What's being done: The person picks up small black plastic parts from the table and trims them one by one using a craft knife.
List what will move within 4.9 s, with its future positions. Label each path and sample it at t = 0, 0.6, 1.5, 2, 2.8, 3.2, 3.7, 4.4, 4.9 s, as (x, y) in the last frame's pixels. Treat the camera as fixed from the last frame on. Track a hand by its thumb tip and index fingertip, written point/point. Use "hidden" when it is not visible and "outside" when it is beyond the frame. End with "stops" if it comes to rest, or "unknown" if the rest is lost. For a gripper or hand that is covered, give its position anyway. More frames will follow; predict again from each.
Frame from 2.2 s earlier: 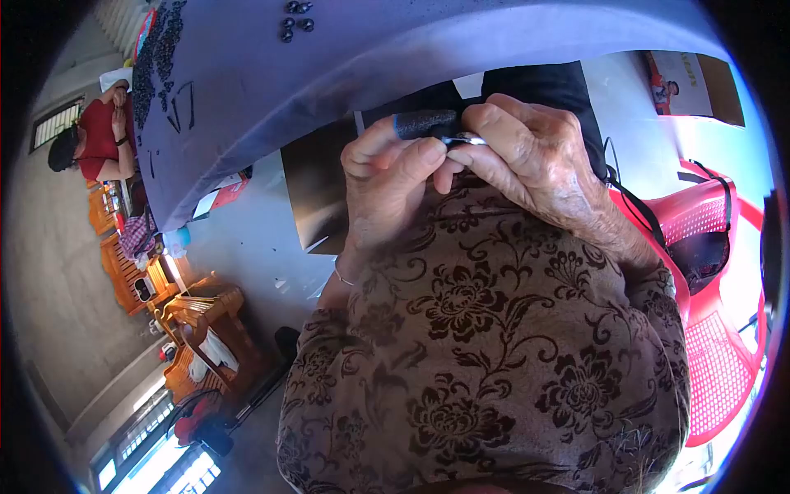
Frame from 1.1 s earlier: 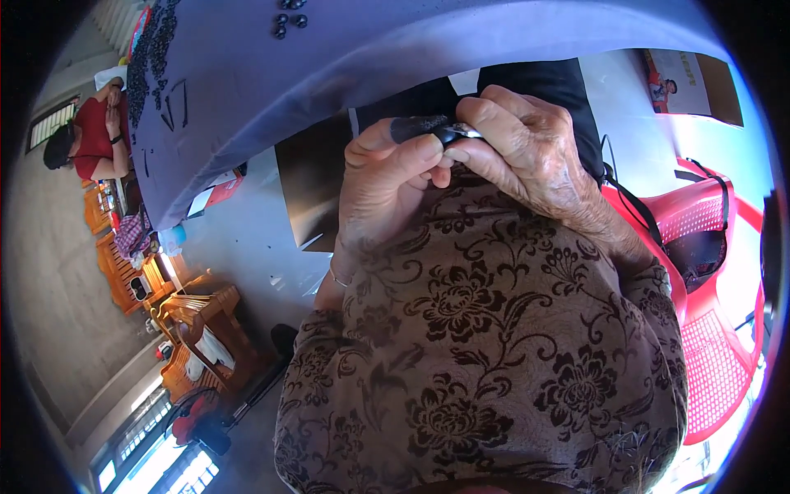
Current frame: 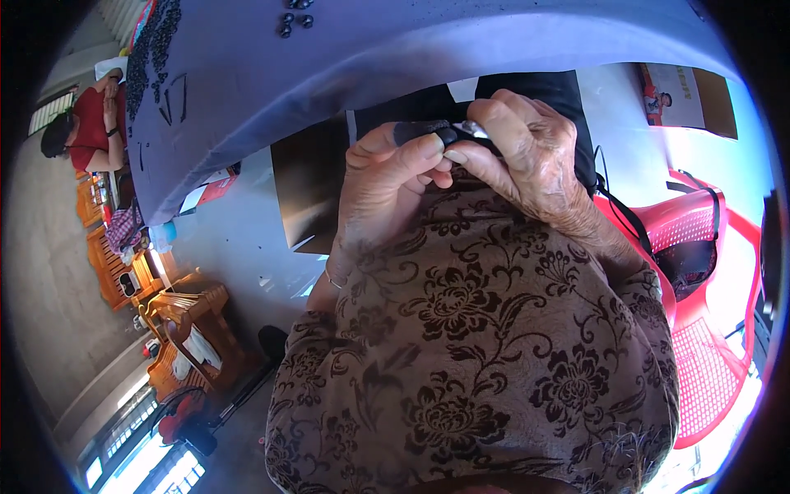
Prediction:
craft knife with blue handle: (474, 128) (469, 140) (476, 114) (468, 105) (488, 71) (487, 77) (493, 76) (510, 39) (505, 77)
small black plastic part: (447, 136) (446, 137) (455, 156) hidden hidden hidden hidden hidden hidden
small black plastic part: hidden hidden hidden hidden hidden hidden outside (448, 40) (446, 83)
left hand: (426, 142)/(432, 135) (426, 144)/(431, 137) (439, 150)/(452, 134) (444, 136)/(463, 130) (307, 9)/(293, 9) outside outside (406, 36)/(416, 23) (407, 78)/(428, 55)
right hand: (451, 151)/(481, 123) (451, 156)/(481, 131) (456, 149)/(451, 129) (453, 143)/(442, 110) (483, 82)/(480, 81) (483, 88)/(480, 87) (489, 89)/(485, 88) (514, 44)/(483, 38) (498, 89)/(481, 67)

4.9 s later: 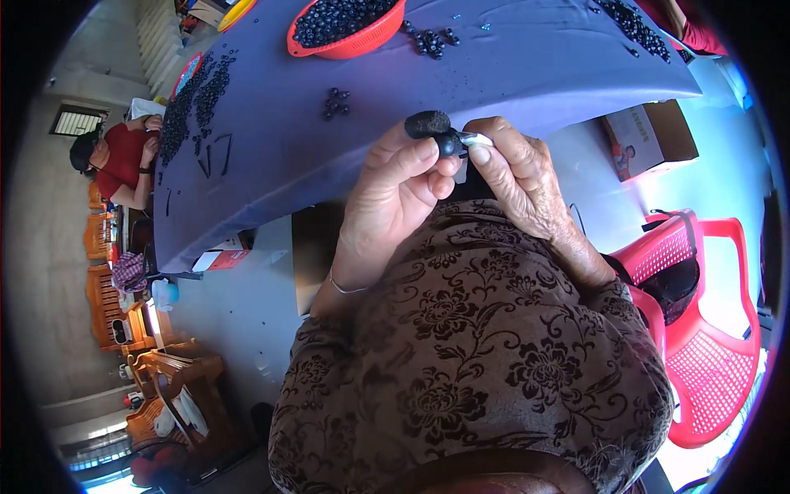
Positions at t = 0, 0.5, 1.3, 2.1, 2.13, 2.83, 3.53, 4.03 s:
craft knife with blue handle: (478, 141) (497, 145) (513, 149) (509, 138) (507, 139) (476, 174) (472, 180) (470, 183)
small black plastic part: (446, 146) (451, 153) (481, 162) (471, 157) (469, 156) (451, 161) (447, 174) (448, 177)
left hand: (425, 143)/(436, 130) (430, 152)/(440, 135) (465, 163)/(463, 135) (452, 155)/(464, 137) (450, 155)/(462, 138) (434, 163)/(441, 146) (445, 192)/(427, 148) (447, 191)/(430, 146)
right hand: (474, 147)/(464, 138) (494, 151)/(480, 143) (482, 177)/(480, 142) (500, 140)/(485, 134) (497, 142)/(483, 137) (474, 180)/(468, 164) (473, 187)/(469, 170) (473, 193)/(469, 165)

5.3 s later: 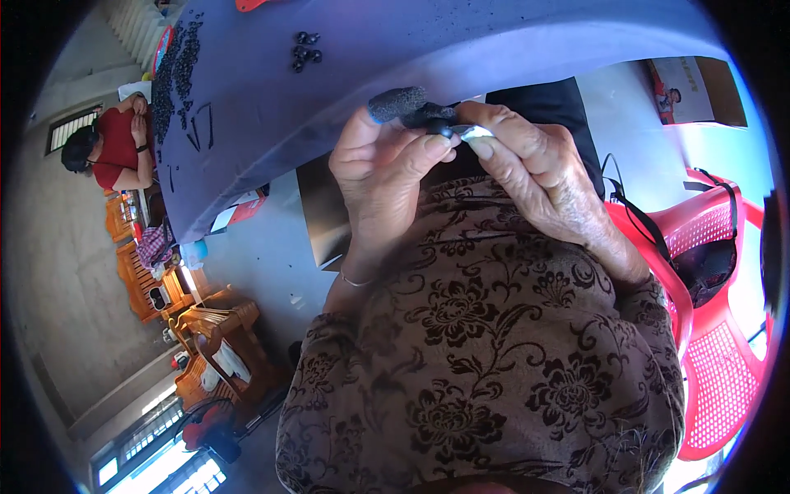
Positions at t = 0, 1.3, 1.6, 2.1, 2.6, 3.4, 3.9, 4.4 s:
craft knife with blue handle: (476, 133) (474, 128) (496, 126) (504, 135) (509, 135) (488, 152) (481, 158) (475, 152)
small black plastic part: (441, 130) (448, 136) (454, 139) (466, 156) (472, 164) (449, 149) (453, 158) (453, 156)
left hand: (432, 139)/(422, 99) (447, 147)/(427, 104) (442, 147)/(436, 106) (454, 161)/(469, 134) (463, 173)/(481, 171) (434, 150)/(450, 133) (435, 158)/(448, 136) (439, 158)/(451, 139)
right hand: (479, 148)/(464, 118) (477, 142)/(458, 131) (476, 145)/(452, 109) (474, 172)/(459, 145) (484, 180)/(474, 160) (479, 169)/(474, 128) (484, 165)/(464, 128) (478, 167)/(457, 136)

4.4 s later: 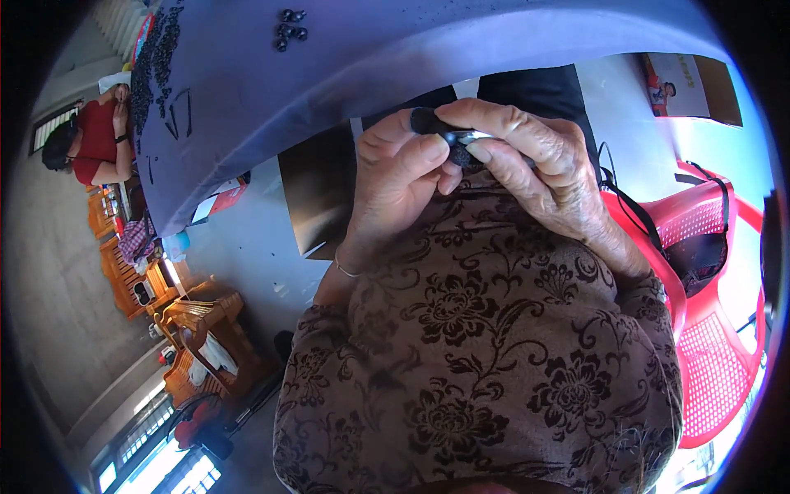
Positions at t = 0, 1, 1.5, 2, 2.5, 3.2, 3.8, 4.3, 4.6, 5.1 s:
craft knife with blue handle: (475, 136) (477, 136) (472, 122) (475, 121) (474, 124) (470, 124) (470, 118) (491, 113) (491, 135) (491, 144)
small black plastic part: (451, 140) (444, 129) (445, 125) (444, 123) (443, 126) (445, 128) (445, 125) (444, 121) (463, 149) (462, 148)
left hand: (435, 141)/(448, 122) (435, 133)/(446, 101) (438, 138)/(437, 99) (440, 132)/(434, 105) (440, 132)/(435, 112) (442, 135)/(436, 113) (444, 134)/(436, 118) (430, 120)/(437, 101) (440, 136)/(466, 133) (441, 124)/(460, 137)
right hand: (479, 152)/(456, 118) (479, 150)/(471, 116) (474, 142)/(462, 106) (475, 138)/(466, 105) (471, 139)/(463, 107) (474, 139)/(467, 116) (472, 131)/(467, 112) (477, 127)/(475, 106) (472, 171)/(482, 130) (472, 175)/(488, 130)

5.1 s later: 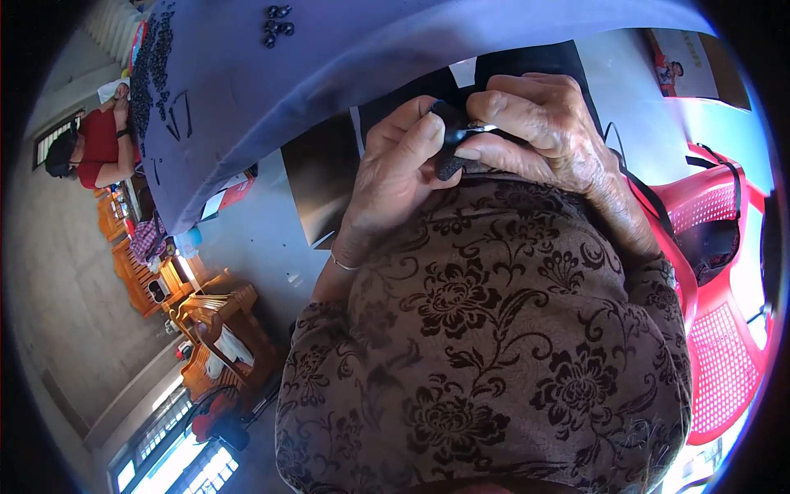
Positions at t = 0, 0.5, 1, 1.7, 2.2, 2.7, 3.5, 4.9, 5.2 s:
craft knife with blue handle: (485, 127) (478, 134) (477, 123) (471, 114) (469, 117) (466, 114) (491, 102) (492, 72) (501, 77)
small black plastic part: (454, 133) (448, 127) (447, 123) (446, 112) (445, 111) (443, 114) (457, 133) hidden hidden
left hand: (430, 110)/(452, 122) (423, 111)/(438, 117) (417, 115)/(438, 108) (425, 106)/(436, 105) (425, 105)/(437, 104) (417, 110)/(437, 97) (443, 129)/(468, 115) (328, 54)/(330, 55) (288, 32)/(274, 39)
right hand: (467, 161)/(482, 113) (460, 150)/(482, 116) (458, 143)/(477, 109) (452, 134)/(479, 104) (451, 133)/(476, 102) (452, 133)/(479, 104) (466, 135)/(457, 111) (469, 78)/(469, 70) (476, 84)/(477, 79)

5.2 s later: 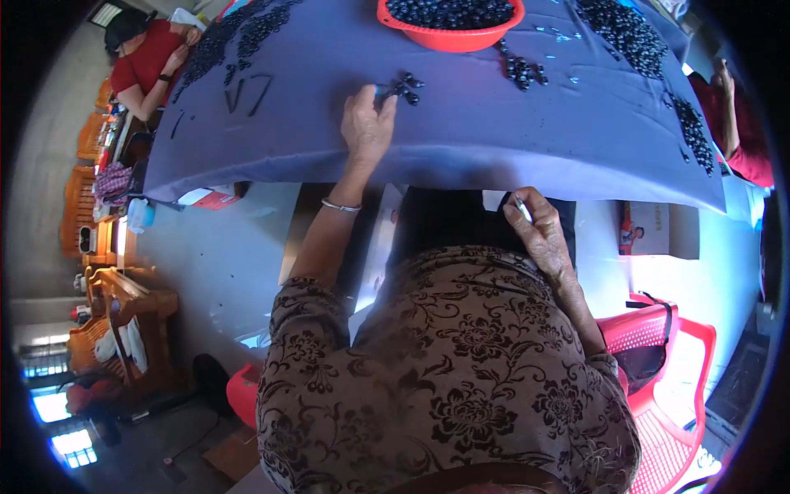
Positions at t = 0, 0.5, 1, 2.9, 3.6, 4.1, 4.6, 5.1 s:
craft knife with blue handle: (523, 210) (525, 198) (527, 199) (551, 227) (550, 212) (533, 238) (522, 245) (522, 241)
small black plastic part: hidden (367, 100) (353, 95) (385, 100) stops
small black plastic part: hidden hidden hidden (517, 224) (515, 223) (504, 238) stops
left hand: (388, 99)/(375, 96) (379, 100)/(361, 86) (379, 89)/(350, 85) (504, 210)/(515, 229) (506, 218)/(509, 237) (489, 210)/(504, 235) (497, 222)/(511, 232) (491, 219)/(511, 230)
right hand: (505, 209)/(507, 207) (516, 200)/(514, 199) (515, 199)/(514, 202) (510, 241)/(512, 209) (542, 219)/(527, 199) (524, 255)/(524, 225) (500, 263)/(524, 237) (499, 260)/(523, 236)

